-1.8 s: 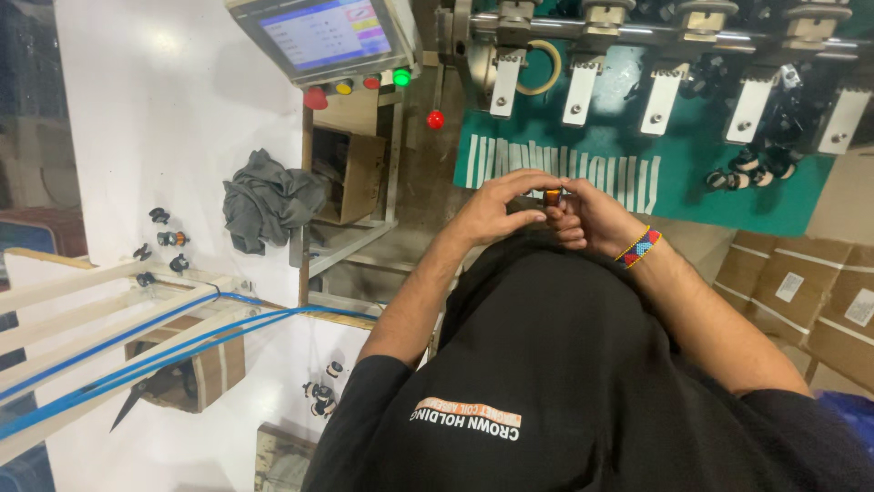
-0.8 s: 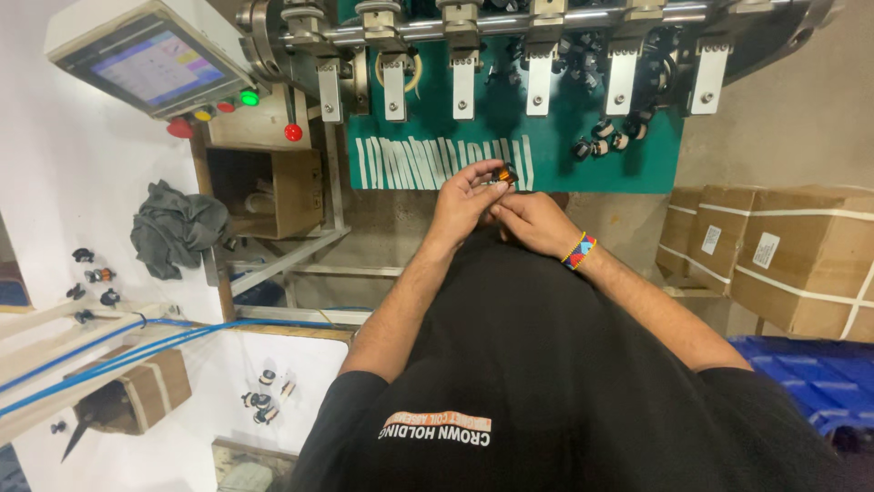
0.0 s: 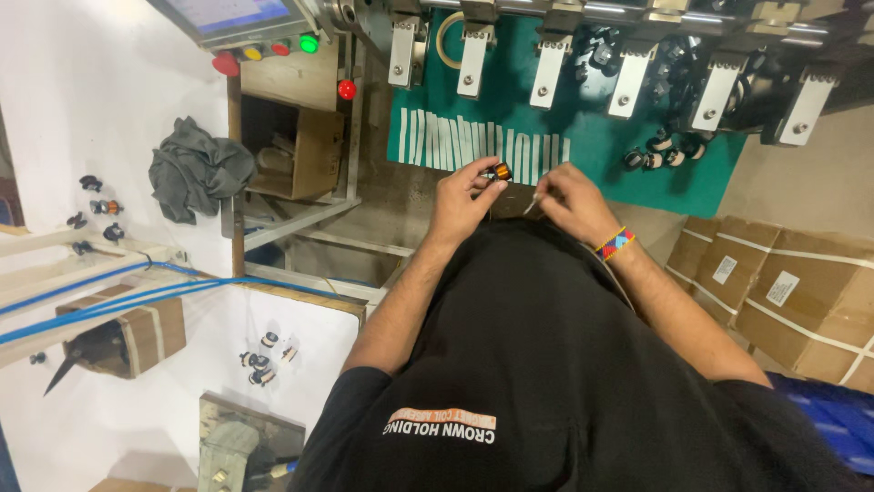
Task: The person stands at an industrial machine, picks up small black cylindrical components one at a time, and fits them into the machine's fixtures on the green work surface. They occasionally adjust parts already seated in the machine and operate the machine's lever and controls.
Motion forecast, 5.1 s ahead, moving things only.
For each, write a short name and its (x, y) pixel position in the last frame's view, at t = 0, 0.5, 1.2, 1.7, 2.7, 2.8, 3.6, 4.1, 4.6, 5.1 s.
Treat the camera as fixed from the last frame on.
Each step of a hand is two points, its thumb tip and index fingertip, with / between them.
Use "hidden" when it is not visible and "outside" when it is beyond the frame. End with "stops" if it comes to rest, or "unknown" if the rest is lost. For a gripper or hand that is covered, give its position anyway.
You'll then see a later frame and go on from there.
copper-wound black bobbin: (498, 172) (520, 179) (512, 178) (557, 191) (658, 183) (659, 176) hidden hidden hidden hidden
white tape strip: (533, 205) (526, 214) (514, 179) (564, 194) hidden hidden hidden hidden hidden hidden
left hand: (503, 185)/(497, 158) (513, 186)/(524, 161) (497, 168)/(516, 162) (550, 204)/(569, 159) (598, 141)/(586, 100) (593, 123)/(603, 63) (616, 54)/(631, 18) (556, 57)/(581, 58) (573, 71)/(587, 70) (587, 116)/(610, 133)
right hand: (541, 194)/(543, 188) (529, 195)/(539, 175) (528, 171)/(538, 156) (575, 190)/(576, 188) (645, 182)/(670, 172) (646, 184)/(669, 176) (611, 283)/(616, 280) (605, 272)/(606, 274) (602, 263)/(603, 264) (592, 172)/(611, 164)

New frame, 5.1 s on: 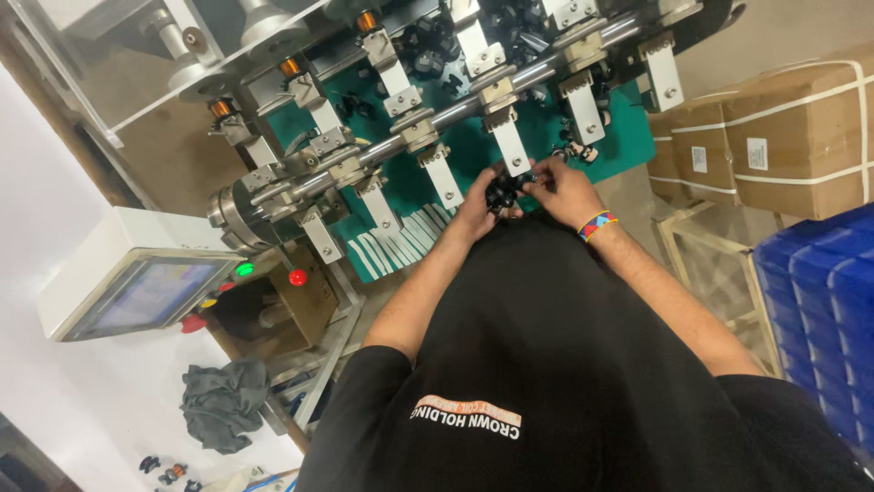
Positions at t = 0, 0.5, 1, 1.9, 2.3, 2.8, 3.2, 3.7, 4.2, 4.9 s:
handful of black bobbins: (501, 195) (510, 203) (549, 171) (589, 193) (545, 204) (541, 209) (551, 229) (542, 232) (535, 214) (528, 204)
black plastic bobbin: (526, 179) (561, 167) (603, 161) (642, 163) (624, 144) (626, 162) (645, 129) (655, 112) stops
left hand: (490, 156)/(518, 153) (524, 163)/(533, 169) (580, 173)/(562, 152) (610, 191)/(605, 160) (547, 174)/(553, 167) (529, 187)/(546, 172) (551, 202)/(549, 188) (546, 216)/(539, 194) (553, 200)/(539, 182) (544, 198)/(517, 174)
right hand: (526, 187)/(537, 169) (558, 165)/(553, 145) (575, 155)/(569, 143) (604, 164)/(593, 163) (594, 141)/(585, 143) (594, 147)/(583, 150) (620, 124)/(608, 127) (633, 105)/(617, 113) (634, 101)/(608, 117) (569, 154)/(559, 150)

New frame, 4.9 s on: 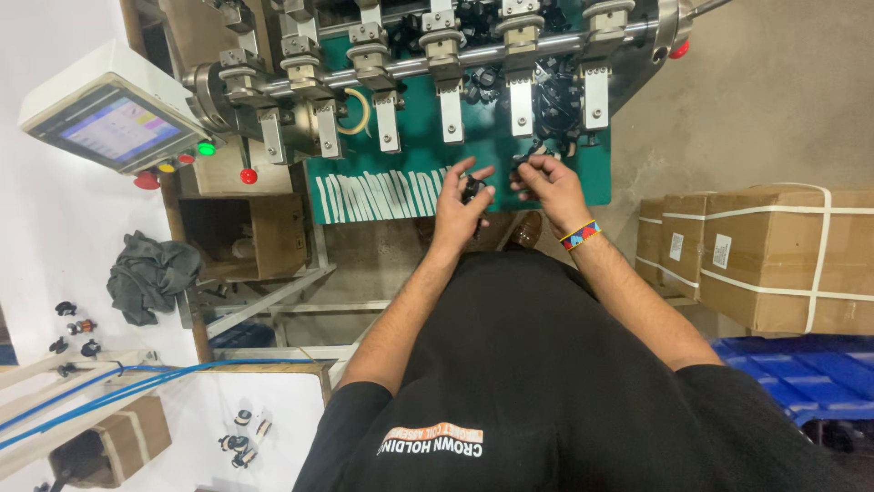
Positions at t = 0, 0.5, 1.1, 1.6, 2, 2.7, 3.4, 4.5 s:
handful of black bobbins: (472, 195) (443, 224) (439, 203) (416, 232) (415, 224) (395, 229) (380, 238) (335, 205)
black plastic bobbin: (522, 164) (524, 148) stops
black plastic bobbin: hidden hidden (460, 191) (463, 150) stops
black plastic bobbin: hidden hidden hidden hidden hidden (420, 183) (424, 159) (430, 161)
left hand: (486, 194)/(473, 166) (459, 200)/(460, 183) (455, 203)/(447, 186) (416, 204)/(434, 200) (423, 200)/(435, 189) (395, 198)/(411, 198) (384, 208)/(398, 209) (346, 213)/(339, 193)
right hand: (526, 168)/(521, 164) (532, 149)/(518, 157) (476, 193)/(475, 195) (477, 156)/(480, 154) (483, 153)/(477, 158) (432, 181)/(430, 179) (433, 163)/(429, 166) (369, 185)/(364, 188)

